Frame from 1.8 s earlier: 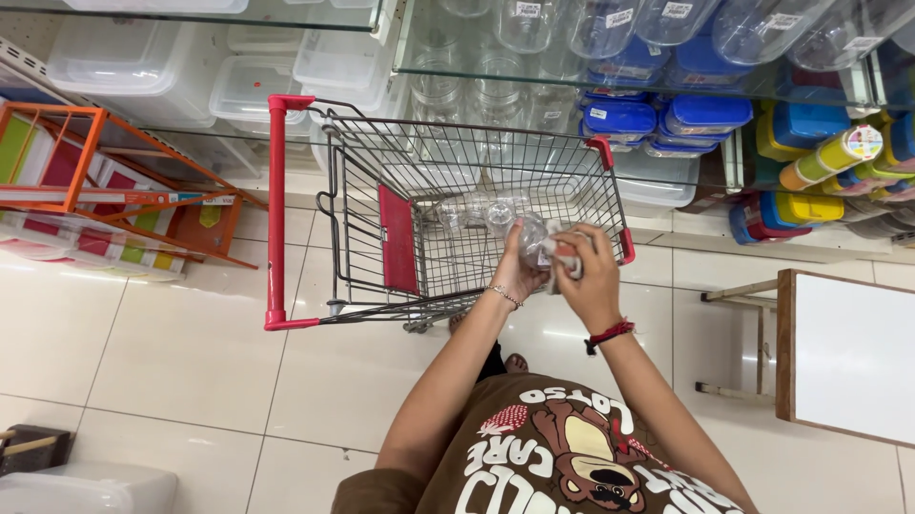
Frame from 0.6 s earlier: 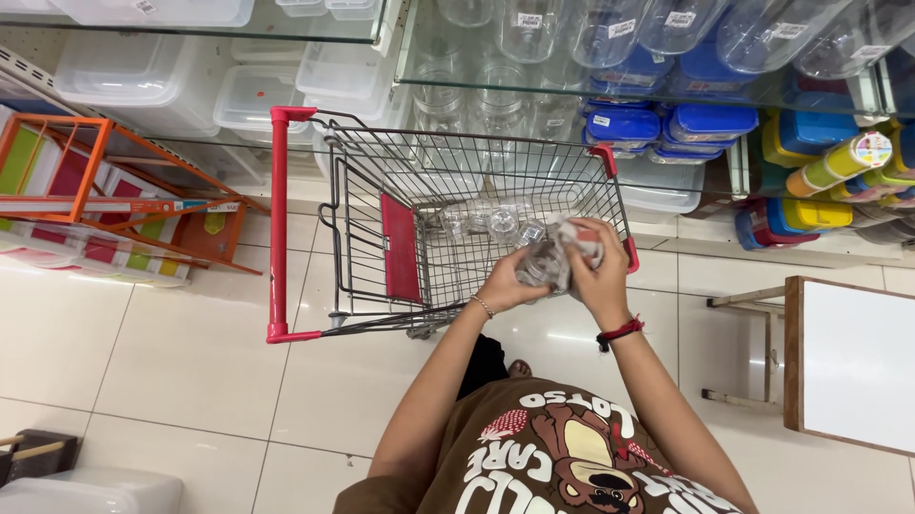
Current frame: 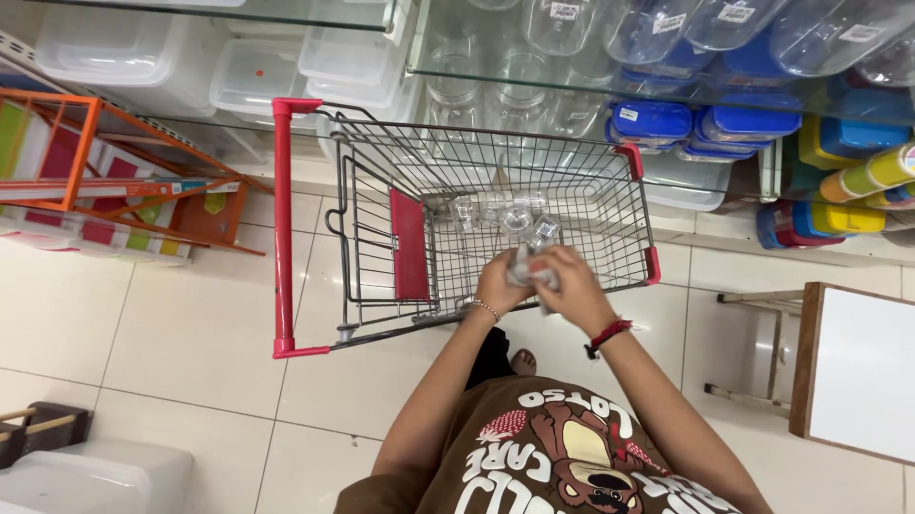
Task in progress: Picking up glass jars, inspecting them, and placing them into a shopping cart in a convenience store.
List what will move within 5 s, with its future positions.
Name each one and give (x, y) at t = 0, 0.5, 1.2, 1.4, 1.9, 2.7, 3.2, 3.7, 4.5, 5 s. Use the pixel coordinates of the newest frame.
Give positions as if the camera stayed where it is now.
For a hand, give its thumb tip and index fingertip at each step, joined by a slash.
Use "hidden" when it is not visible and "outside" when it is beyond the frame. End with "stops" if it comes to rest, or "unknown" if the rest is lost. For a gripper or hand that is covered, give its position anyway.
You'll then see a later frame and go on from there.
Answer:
clear jar with lid: (523, 268) (512, 262) (540, 250) (579, 184) outside hidden outside hidden hidden hidden
gray wiping cloth: (543, 277) (533, 262) (530, 254) stops
left hand: (545, 289)/(530, 253) (527, 282)/(512, 257) (536, 253)/(530, 240) (550, 191)/(565, 175) outside outside outside outside (508, 259)/(521, 236) (500, 304)/(494, 296)
right hand: (537, 283)/(534, 266) (524, 259)/(524, 246) (541, 259)/(550, 233) (572, 201)/(591, 166) outside unknown

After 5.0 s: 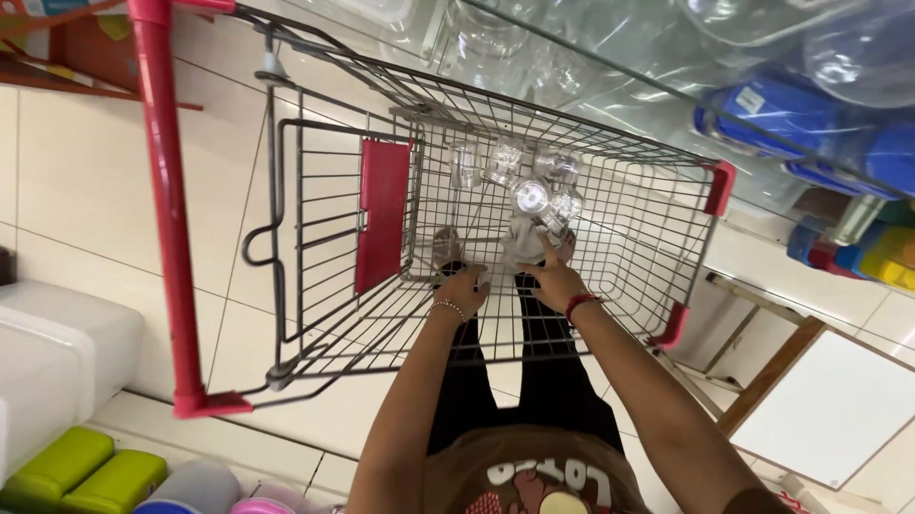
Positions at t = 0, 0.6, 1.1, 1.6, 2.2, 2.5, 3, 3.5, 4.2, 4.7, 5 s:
clear jar with lid: (530, 197) (528, 183) (531, 291) (548, 383) (544, 402) (547, 431) (549, 434) (545, 422) (540, 408) stops
gray wiping cloth: (523, 244) (545, 272) (598, 270) (614, 347) (601, 413) (616, 426) (626, 414) (599, 383) (577, 423) (604, 392) (572, 392)
left hand: (489, 286)/(484, 267) (531, 222)/(541, 180) (532, 305)/(507, 229) (555, 386)/(545, 291) (545, 373)/(543, 304) (546, 382)/(555, 315) (544, 382)/(551, 313) (548, 376)/(549, 302) (548, 371)/(540, 299) (552, 378)/(545, 296) (551, 375)/(540, 289)
right hand: (537, 294)/(518, 264) (543, 291)/(553, 273) (607, 265)/(620, 242) (598, 324)/(630, 284) (553, 394)/(601, 344) (572, 394)/(630, 352) (579, 385)/(633, 352) (570, 371)/(602, 340) (586, 404)/(603, 380) (596, 377)/(598, 351) (574, 380)/(573, 357)

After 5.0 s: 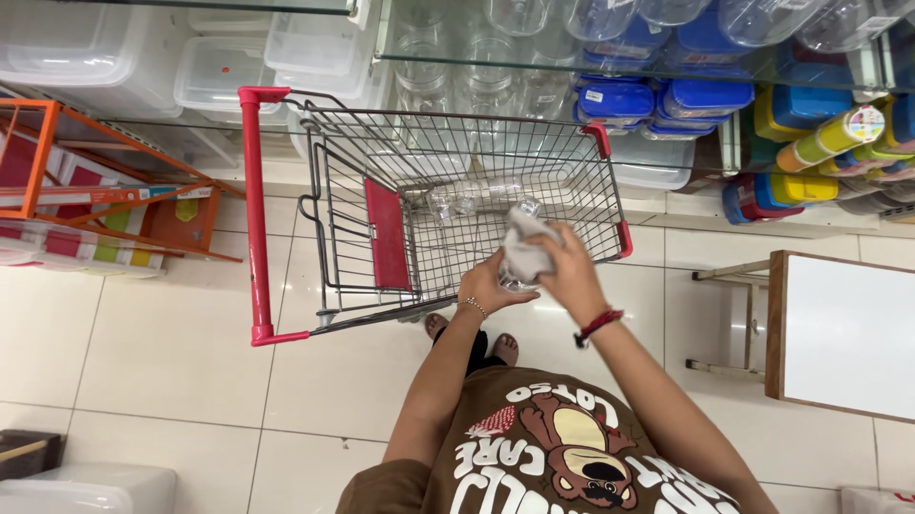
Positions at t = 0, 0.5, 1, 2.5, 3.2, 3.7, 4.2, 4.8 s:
clear jar with lid: (518, 273) (515, 272) (521, 257) (500, 223) (475, 221) (490, 234) (498, 248) (492, 264)
gray wiping cloth: (528, 246) (521, 246) (556, 222) (557, 212) (534, 229) (549, 221) (543, 251) (527, 263)
left hand: (536, 301)/(508, 248) (534, 300)/(507, 261) (536, 294)/(502, 250) (483, 211)/(505, 210) (450, 215)/(493, 223) (485, 235)/(489, 233) (511, 280)/(486, 225) (505, 295)/(489, 238)
right hand: (542, 271)/(529, 243) (538, 273)/(522, 244) (559, 251)/(557, 217) (544, 229)/(538, 211) (521, 246)/(519, 232) (535, 239)/(534, 222) (529, 257)/(529, 245) (516, 271)/(515, 257)

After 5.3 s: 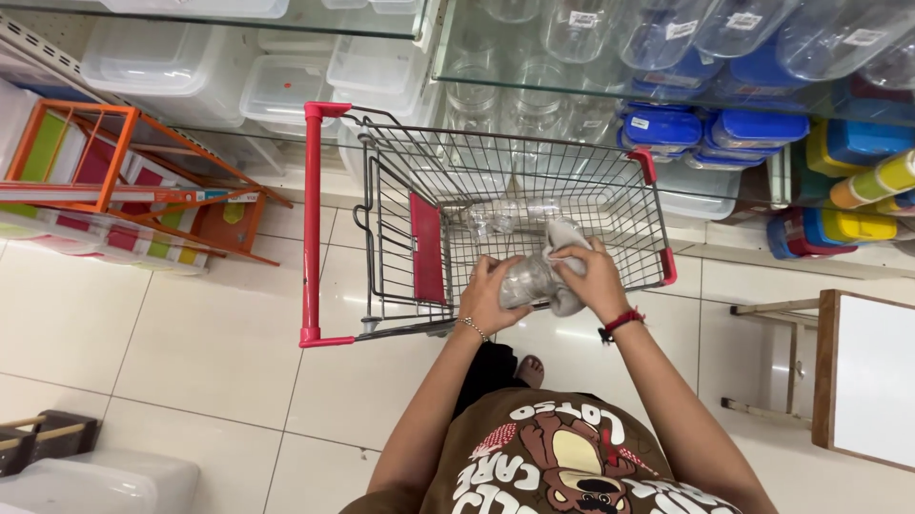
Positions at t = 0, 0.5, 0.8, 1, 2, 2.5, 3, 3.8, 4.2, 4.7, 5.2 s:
clear jar with lid: (526, 281) (507, 261) (531, 239) (572, 188) outside outside outside hidden hidden hidden hidden
gray wiping cloth: (566, 263) (538, 243) (524, 195) (524, 195) (524, 195) (524, 195) (524, 195) (524, 195) (524, 195) (524, 195) (538, 213)
left hand: (530, 314)/(520, 260) (518, 306)/(494, 264) (531, 272)/(519, 248) (551, 210)/(563, 193) outside outside outside outside (519, 314)/(518, 307) (506, 312)/(506, 306) (518, 280)/(517, 271)
right hand: (552, 272)/(549, 260) (535, 286)/(533, 262) (532, 292)/(539, 253) (550, 237)/(573, 194) outside outside outside outside (569, 257)/(565, 239) (530, 302)/(525, 281) (541, 272)/(554, 261)

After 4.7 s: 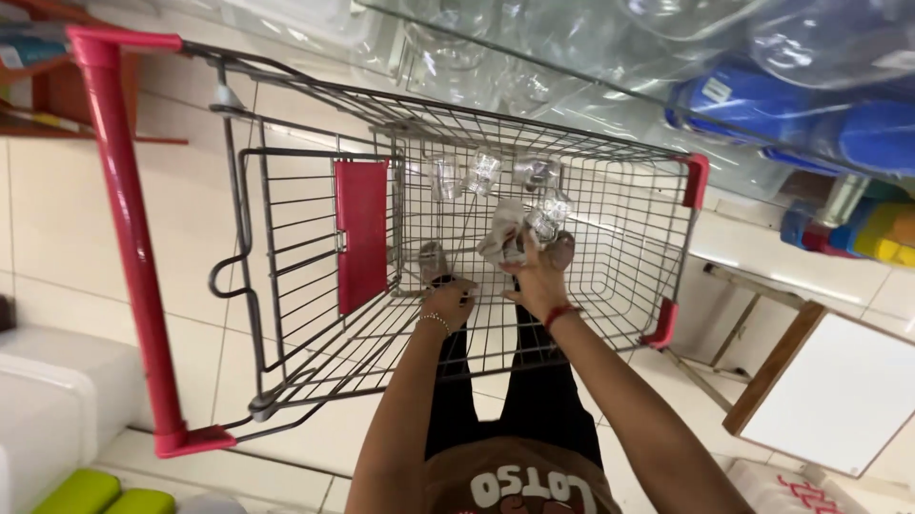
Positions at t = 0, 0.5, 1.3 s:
gray wiping cloth: (505, 236) (534, 272) (648, 279)
left hand: (472, 300)/(474, 287) (493, 268)/(495, 251) (538, 231)/(551, 216)
right hand: (502, 299)/(501, 268) (522, 282)/(541, 264) (606, 305)/(626, 321)

